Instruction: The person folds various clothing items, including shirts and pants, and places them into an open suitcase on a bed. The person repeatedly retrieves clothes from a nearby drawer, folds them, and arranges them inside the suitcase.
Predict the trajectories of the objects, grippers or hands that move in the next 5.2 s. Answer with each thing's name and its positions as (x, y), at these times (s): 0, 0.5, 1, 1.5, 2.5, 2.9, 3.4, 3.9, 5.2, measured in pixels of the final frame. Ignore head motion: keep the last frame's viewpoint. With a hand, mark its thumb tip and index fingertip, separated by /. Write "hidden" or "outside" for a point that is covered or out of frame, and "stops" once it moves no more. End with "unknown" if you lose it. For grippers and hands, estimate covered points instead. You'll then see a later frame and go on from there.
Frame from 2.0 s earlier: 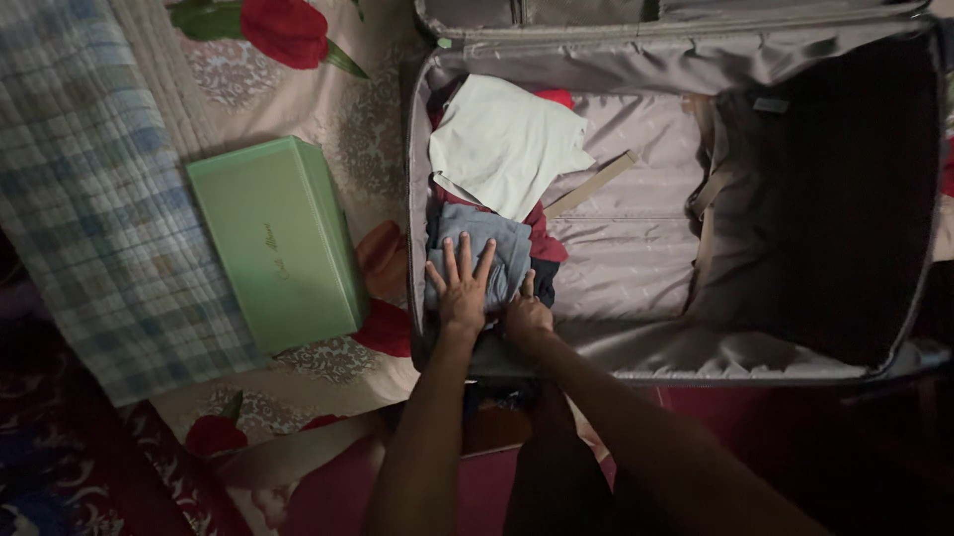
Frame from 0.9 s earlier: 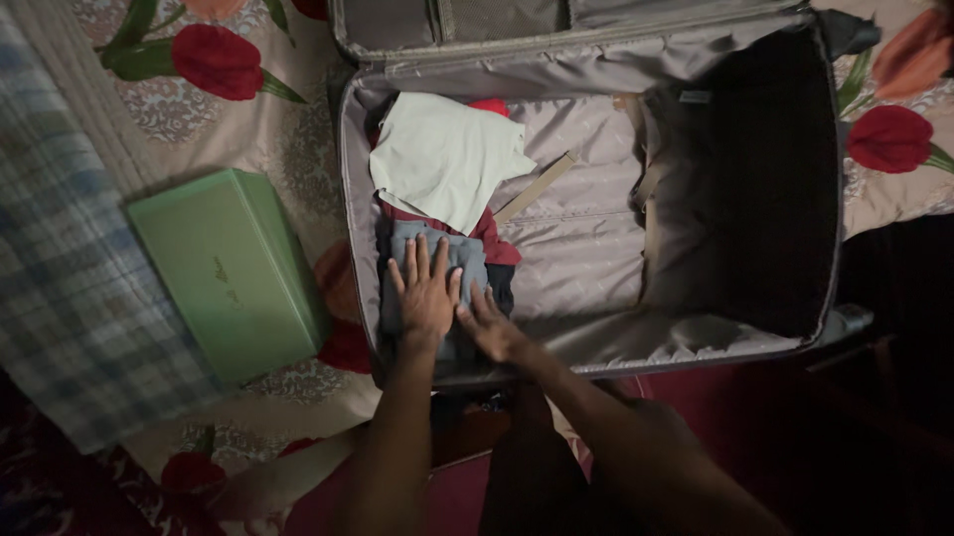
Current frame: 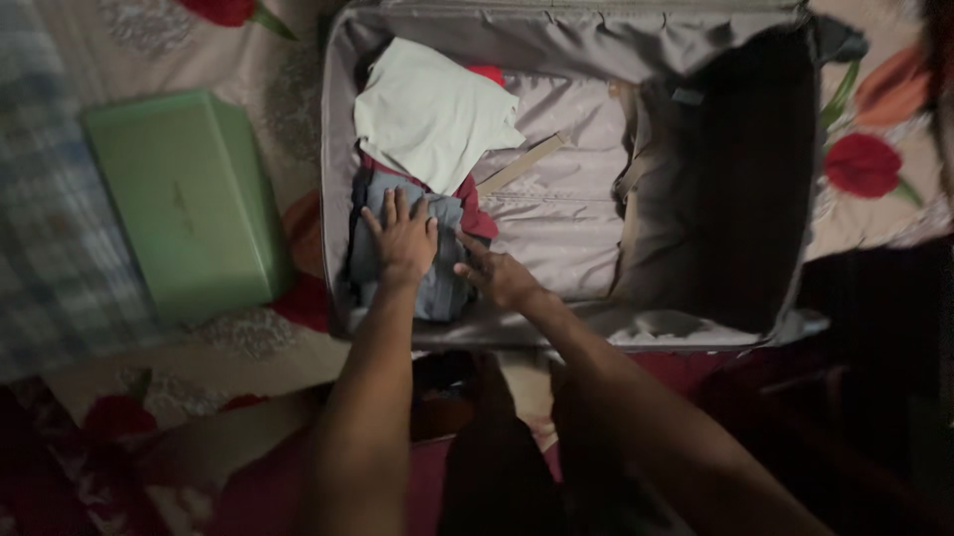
black T-shirt with white lettering: hidden (329, 357) (329, 357) (329, 357) (397, 507) outside outside hidden hidden
left hand: (434, 220)/(423, 195) (425, 386)/(410, 363) (414, 448)/(413, 440) (376, 431)/(371, 426) (415, 483)/(411, 467) outside outside outside unknown
right hand: (458, 272)/(461, 236) (420, 372)/(411, 342) (433, 399)/(417, 385) (447, 455)/(447, 441) (462, 509)/(468, 487) outside outside unknown

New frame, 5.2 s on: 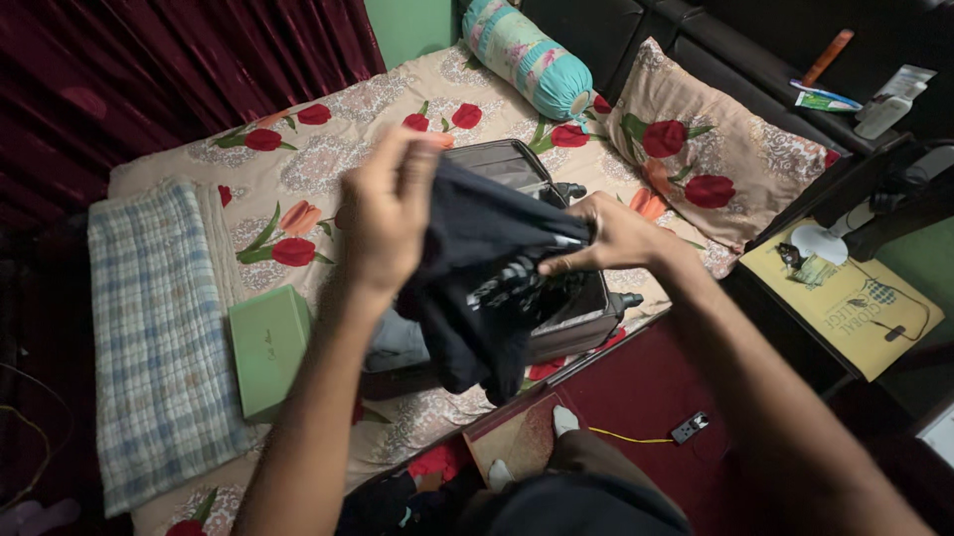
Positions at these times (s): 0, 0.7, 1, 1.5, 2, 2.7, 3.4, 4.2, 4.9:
black T-shirt with white lettering: (484, 271) (524, 274) (464, 288) (472, 294) (499, 275) (584, 269) (512, 234) (509, 212) (524, 256)
left hand: (427, 146)/(429, 154) (457, 278)/(413, 221) (428, 233)/(429, 218) (396, 247)/(350, 207) (412, 245)/(394, 243) (544, 307)/(527, 302) (306, 132)/(308, 167) (485, 182)/(484, 115) (447, 208)/(442, 198)
right hand: (552, 276)/(558, 253) (494, 244)/(465, 217) (505, 293)/(494, 252) (533, 212)/(537, 199) (600, 187)/(587, 163) (569, 187)/(568, 163) (701, 124)/(690, 144) (510, 172)/(507, 118) (577, 200)/(577, 191)

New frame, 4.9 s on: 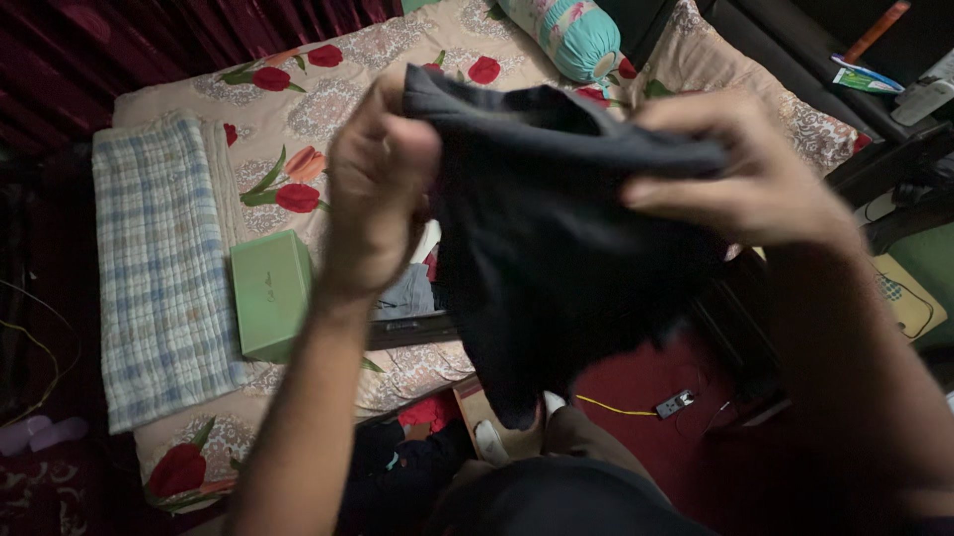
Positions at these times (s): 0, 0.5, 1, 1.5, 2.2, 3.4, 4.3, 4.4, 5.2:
black T-shirt with white lettering: (555, 238) (611, 371) (556, 410) (530, 397) (569, 440) (564, 286) (517, 269) (512, 272) (415, 207)
left hand: (482, 179)/(476, 167) (581, 483)/(595, 467) (506, 399)/(536, 376) (447, 311)/(485, 319) (548, 393)/(580, 387) (537, 225)/(532, 220) (499, 259)/(486, 255) (495, 265)/(483, 263) (436, 236)/(409, 238)
right hand: (627, 184)/(627, 174) (602, 229)/(601, 226) (561, 433)/(545, 430) (553, 447)/(538, 436) (588, 456)/(569, 434) (595, 297)/(587, 283) (534, 263)/(535, 263) (530, 266)/(533, 264) (463, 206)/(467, 204)

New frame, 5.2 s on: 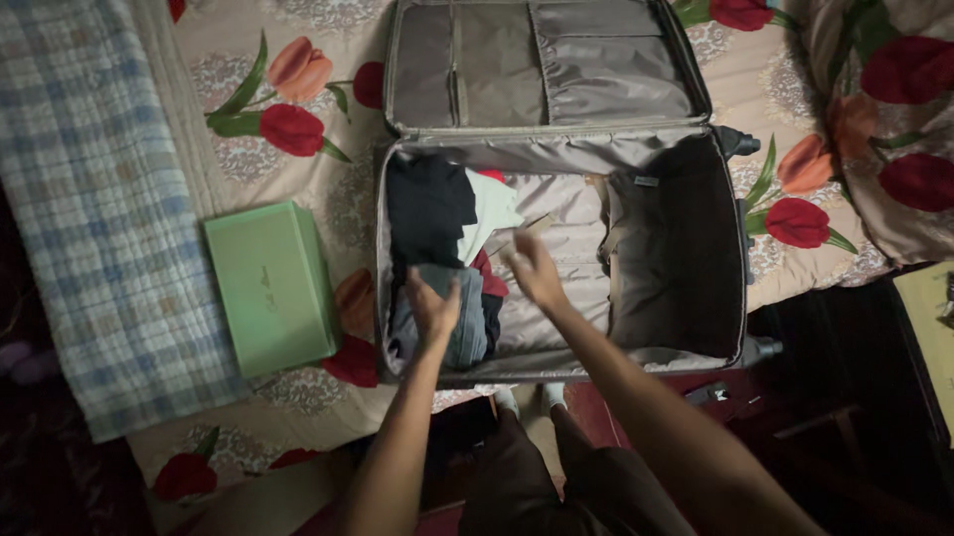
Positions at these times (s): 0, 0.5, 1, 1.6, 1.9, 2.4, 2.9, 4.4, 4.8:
black T-shirt with white lettering: (429, 208) (410, 199) (424, 252) stops
black collared shirt: (350, 422) (350, 422) (350, 422) (350, 422) (350, 422) (350, 422) (350, 422) outside outside
left hand: (454, 274)/(411, 263) (429, 238)/(418, 188) (461, 323)/(451, 308) outside outside (426, 455)/(424, 451) (410, 396)/(405, 388) outside outside
right hand: (508, 253)/(516, 234) (622, 410)/(620, 386) (598, 448)/(593, 431) outside outside (538, 479)/(536, 471) (502, 449)/(499, 444) outside outside

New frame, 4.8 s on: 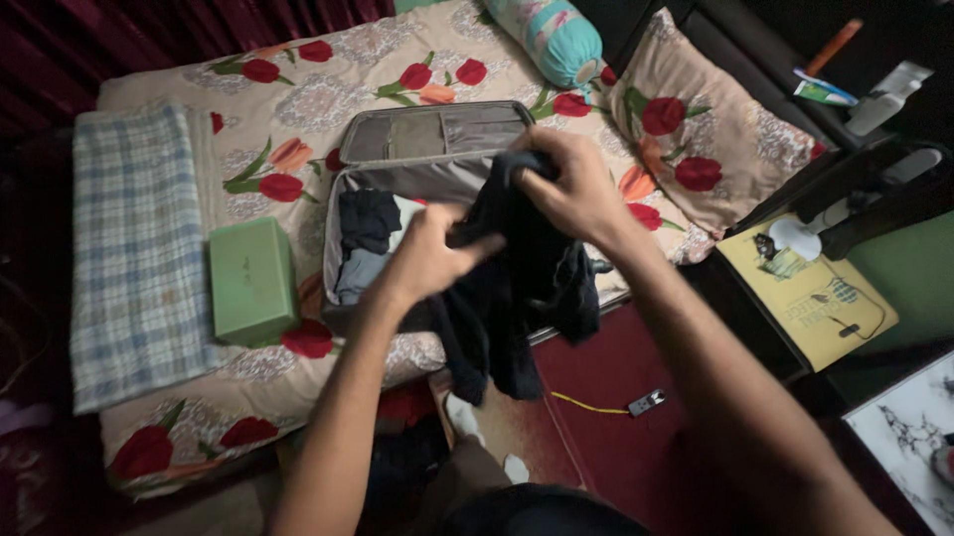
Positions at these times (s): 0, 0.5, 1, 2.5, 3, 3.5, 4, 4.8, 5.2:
black collared shirt: (510, 275) (491, 207) (449, 147) (488, 96) (539, 308) (510, 327) (492, 345) (508, 365) (523, 352)
left hand: (490, 243)/(480, 224) (416, 126)/(407, 129) (295, 19)/(287, 32) (388, 61)/(413, 40) (484, 343)/(521, 340) (420, 280)/(486, 296) (428, 287)/(449, 304) (475, 282)/(475, 247) (524, 365)/(520, 344)
right hand: (520, 180)/(517, 159) (610, 165)/(599, 154) (618, 39)/(621, 43) outside (525, 234)/(528, 228) (518, 386)/(507, 368) (517, 409)/(507, 388) (511, 402)/(501, 376) (513, 409)/(501, 378)

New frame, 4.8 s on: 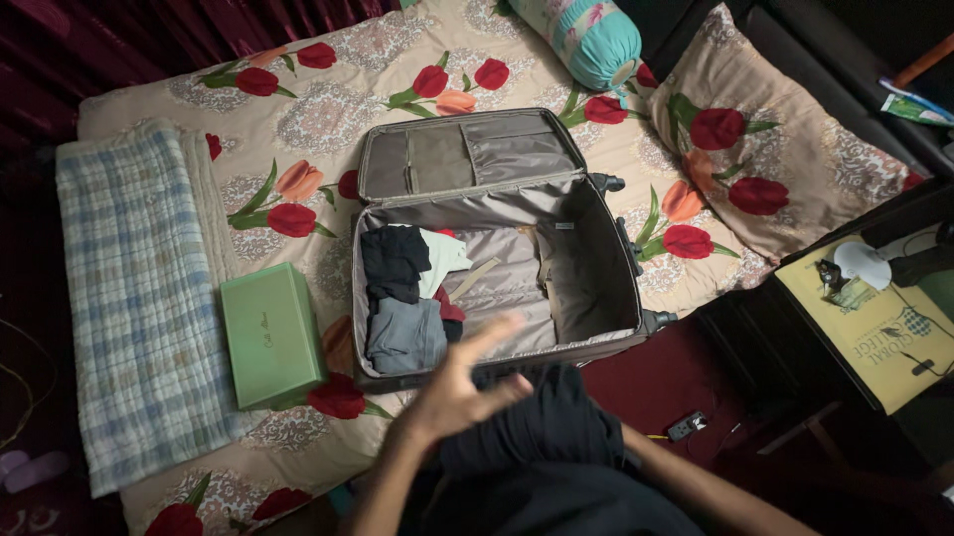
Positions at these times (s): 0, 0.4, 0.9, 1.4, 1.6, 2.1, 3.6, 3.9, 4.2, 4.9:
black collared shirt: (537, 424) (559, 432) (563, 428) (521, 379) (523, 370) (507, 290) (396, 259) (396, 259) (396, 259) hidden
left hand: (525, 391)/(518, 328) (566, 465)/(555, 419) (546, 454)/(537, 391) (508, 359)/(494, 352) (505, 353)/(498, 348) (483, 364)/(474, 354) (514, 443)/(508, 430) (507, 488)/(503, 476) (462, 487)/(458, 480) (424, 472)/(416, 462)
right hand: (535, 455)/(524, 419) (537, 463)/(525, 422) (572, 435)/(551, 398) (562, 405)/(546, 352) (550, 371)/(543, 349) (520, 278)/(528, 270) (587, 416)/(578, 412) (556, 425)/(549, 424) (536, 438)/(528, 436) (504, 479)/(499, 478)

